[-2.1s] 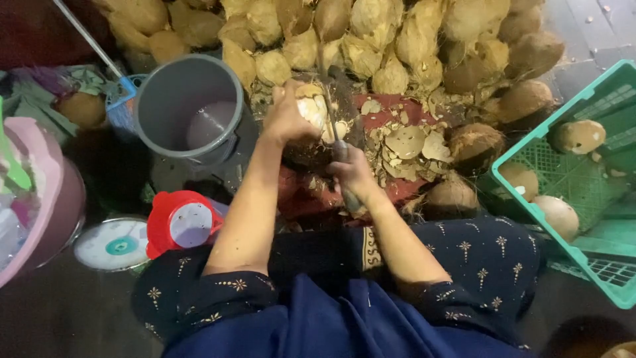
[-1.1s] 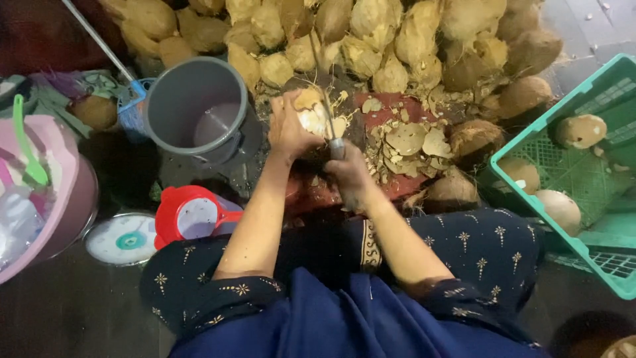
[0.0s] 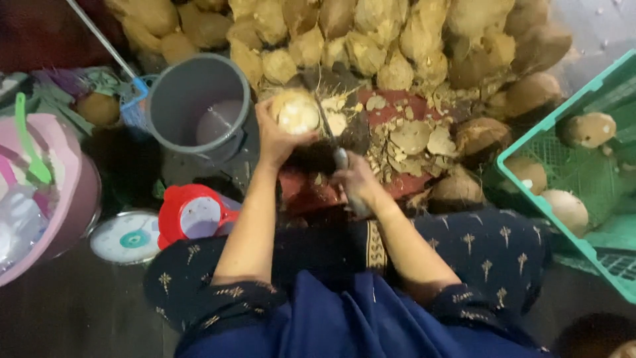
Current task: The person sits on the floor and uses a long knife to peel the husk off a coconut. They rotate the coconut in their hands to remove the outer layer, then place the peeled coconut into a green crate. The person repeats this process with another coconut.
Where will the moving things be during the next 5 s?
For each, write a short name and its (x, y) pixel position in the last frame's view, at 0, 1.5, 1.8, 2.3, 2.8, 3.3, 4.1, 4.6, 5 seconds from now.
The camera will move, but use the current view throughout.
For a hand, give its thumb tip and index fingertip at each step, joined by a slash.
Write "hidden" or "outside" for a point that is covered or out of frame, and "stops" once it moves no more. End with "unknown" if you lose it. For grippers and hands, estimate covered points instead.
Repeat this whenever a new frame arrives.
partly peeled coconut: (295, 112) (306, 125) (300, 127) (300, 124) (298, 128) (304, 123) (310, 115) (310, 124) (320, 115)
long curved knife: (331, 136) (332, 137) (327, 119) (330, 145) (332, 132) (321, 120) (328, 99) (325, 106) (347, 115)
left hand: (319, 139)/(273, 98) (325, 153)/(292, 107) (323, 138)/(272, 102) (319, 149)/(291, 99) (315, 150)/(270, 114) (336, 149)/(303, 102) (334, 138)/(302, 98) (331, 151)/(305, 104) (327, 133)/(310, 101)
right hand: (328, 180)/(333, 167) (332, 182)/(334, 169) (328, 181)/(337, 167) (325, 187)/(328, 178) (334, 186)/(335, 173) (326, 178)/(336, 165) (319, 178)/(336, 164) (325, 184)/(338, 171) (340, 168)/(345, 157)

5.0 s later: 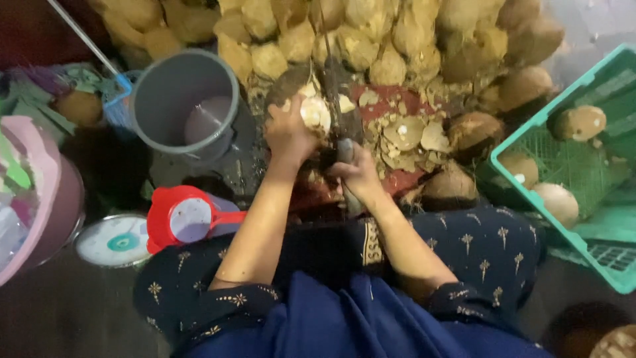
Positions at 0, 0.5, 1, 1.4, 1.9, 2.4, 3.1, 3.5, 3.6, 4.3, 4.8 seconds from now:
partly peeled coconut: (310, 114) (306, 124) (297, 125) (303, 126) (303, 119) (302, 122) (299, 123) (298, 126) (298, 125) (305, 109) (301, 113)
long curved knife: (337, 114) (338, 126) (334, 135) (326, 118) (313, 111) (330, 106) (330, 111) (321, 136) (321, 136) (353, 100) (325, 127)
left hand: (317, 132)/(299, 100) (307, 159)/(306, 102) (302, 153)/(295, 104) (307, 152)/(304, 102) (312, 144)/(301, 101) (312, 145)/(301, 106) (315, 148)/(285, 110) (312, 147)/(286, 111) (310, 148)/(286, 113) (327, 130)/(291, 97) (319, 136)/(288, 101)
right hand: (331, 168)/(336, 157) (331, 179)/(337, 167) (331, 176)/(335, 170) (326, 179)/(331, 166) (322, 191)/(329, 177) (327, 182)/(332, 170) (308, 186)/(324, 179) (316, 183)/(322, 175) (315, 182)/(322, 175) (329, 176)/(340, 164) (317, 178)/(323, 171)

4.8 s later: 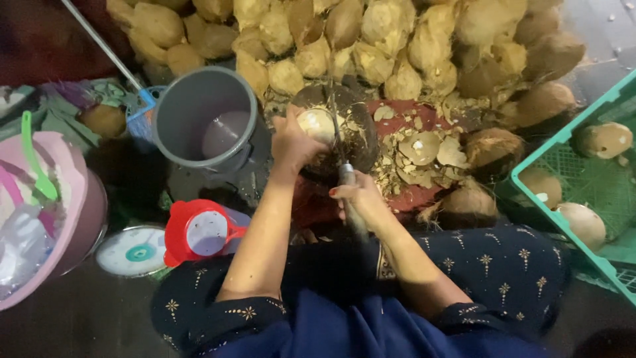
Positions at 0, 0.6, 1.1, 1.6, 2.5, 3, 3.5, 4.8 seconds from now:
long curved knife: (339, 141) (372, 109) (353, 132) (337, 144) (337, 144) (363, 117) (339, 147) (340, 149)
left hand: (332, 150)/(303, 115) (338, 146)/(304, 113) (336, 146)/(304, 113) (318, 158)/(300, 112) (320, 162)/(305, 115) (319, 156)/(303, 111) (316, 170)/(306, 115) (325, 165)/(314, 122)
right hand: (330, 192)/(337, 185) (352, 195)/(358, 177) (341, 188)/(347, 181) (335, 193)/(336, 187) (331, 190)/(337, 190) (333, 194)/(347, 180) (334, 191)/(339, 186) (331, 199)/(337, 193)

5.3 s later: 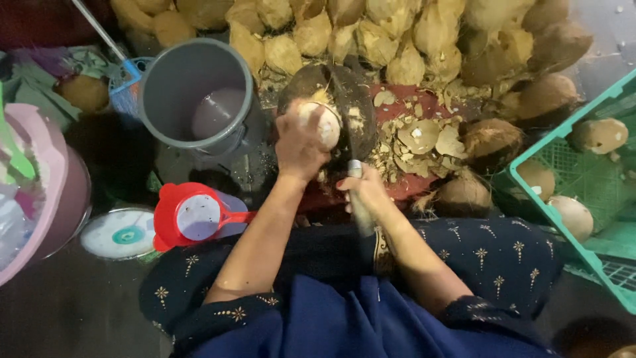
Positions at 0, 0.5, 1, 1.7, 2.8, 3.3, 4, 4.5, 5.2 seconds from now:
long curved knife: (348, 139) (347, 144) (396, 105) (368, 120) (343, 122) (336, 139) (339, 148) stops
left hand: (316, 153)/(319, 109) (323, 151)/(321, 108) (338, 152)/(312, 104) (335, 138)/(294, 113) (334, 147)/(304, 100) (333, 148)/(303, 103) (335, 150)/(305, 103) (332, 154)/(306, 109) (328, 154)/(308, 115)
right hand: (339, 186)/(348, 177) (338, 183)/(344, 184) (355, 195)/(369, 182) (355, 176)/(360, 163) (328, 181)/(337, 173) (324, 182)/(329, 180) (331, 187)/(337, 184) stops

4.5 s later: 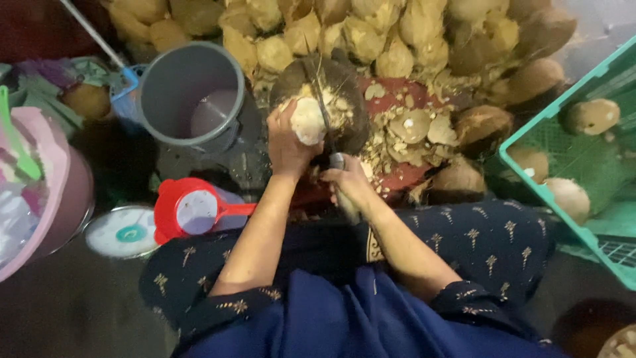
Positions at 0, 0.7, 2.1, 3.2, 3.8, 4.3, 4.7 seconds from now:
left hand: (322, 144)/(294, 100) (319, 144)/(296, 106) (322, 125)/(291, 85) (327, 133)/(299, 89) (329, 133)/(308, 91) (328, 134)/(307, 93) (319, 138)/(297, 99)
right hand: (321, 175)/(326, 169) (323, 174)/(328, 169) (324, 180)/(329, 174) (327, 168)/(332, 168) (328, 162)/(334, 163) (329, 165)/(338, 168) (323, 168)/(330, 167)

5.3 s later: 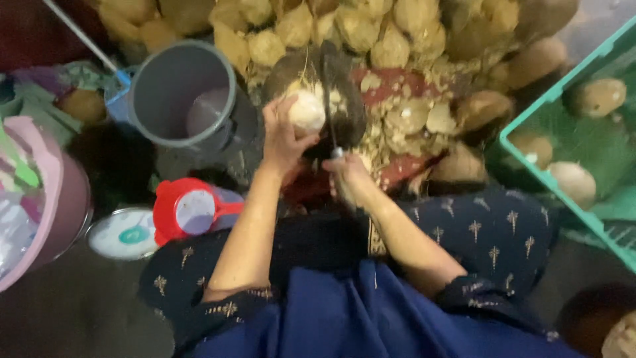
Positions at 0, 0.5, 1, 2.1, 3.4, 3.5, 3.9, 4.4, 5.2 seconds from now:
long curved knife: (331, 127) (331, 116) (330, 116) (335, 126) (341, 100) (353, 87) (343, 96) (339, 128) (336, 131)
left hand: (320, 137)/(294, 96) (331, 129)/(295, 85) (323, 130)/(298, 86) (322, 137)/(298, 95) (329, 142)/(306, 94) (329, 139)/(305, 92) (327, 142)/(304, 96) (326, 144)/(311, 95) (325, 142)/(305, 97)
right hand: (323, 165)/(330, 169) (331, 176)/(337, 160) (327, 175)/(330, 159) (332, 168)/(335, 159) (335, 167)/(337, 147) (333, 161)/(342, 148) (332, 173)/(339, 156) (336, 174)/(341, 161) (328, 168)/(334, 168)

